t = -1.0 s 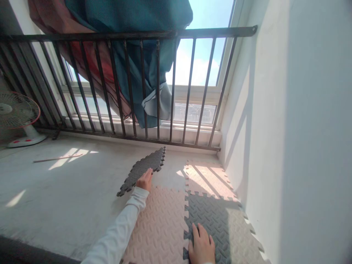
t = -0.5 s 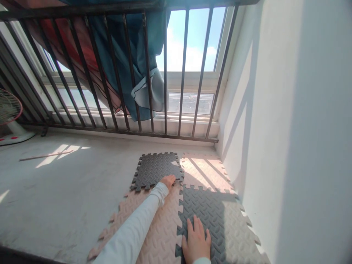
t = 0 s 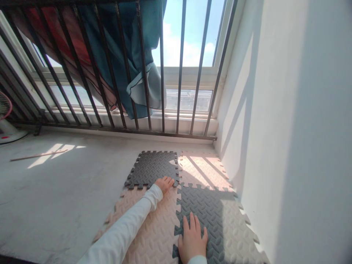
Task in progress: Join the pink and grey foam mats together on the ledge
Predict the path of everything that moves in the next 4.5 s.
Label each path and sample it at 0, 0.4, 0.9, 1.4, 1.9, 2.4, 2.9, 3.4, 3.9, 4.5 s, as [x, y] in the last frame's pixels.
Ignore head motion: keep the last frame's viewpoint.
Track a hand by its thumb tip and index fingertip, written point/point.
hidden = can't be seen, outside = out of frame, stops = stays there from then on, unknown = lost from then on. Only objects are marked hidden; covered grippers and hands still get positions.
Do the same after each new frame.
grey interlocking foam mat: [153, 168] [154, 161] [162, 164] [162, 160] [160, 164] stops
left hand: [168, 185]/[172, 183] [166, 172]/[166, 170] [169, 182]/[170, 182] [174, 176]/[174, 177] [171, 182]/[171, 184] [173, 185]/[170, 181] [176, 186]/[182, 178] [179, 185]/[182, 178] [170, 193]/[171, 183] [172, 191]/[173, 184]

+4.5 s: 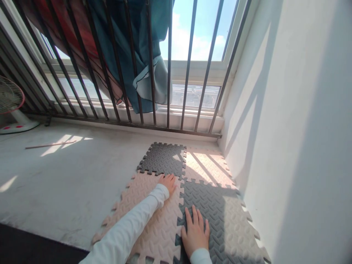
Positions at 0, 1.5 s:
left hand: [175, 185]/[176, 178] [154, 180]/[153, 173]

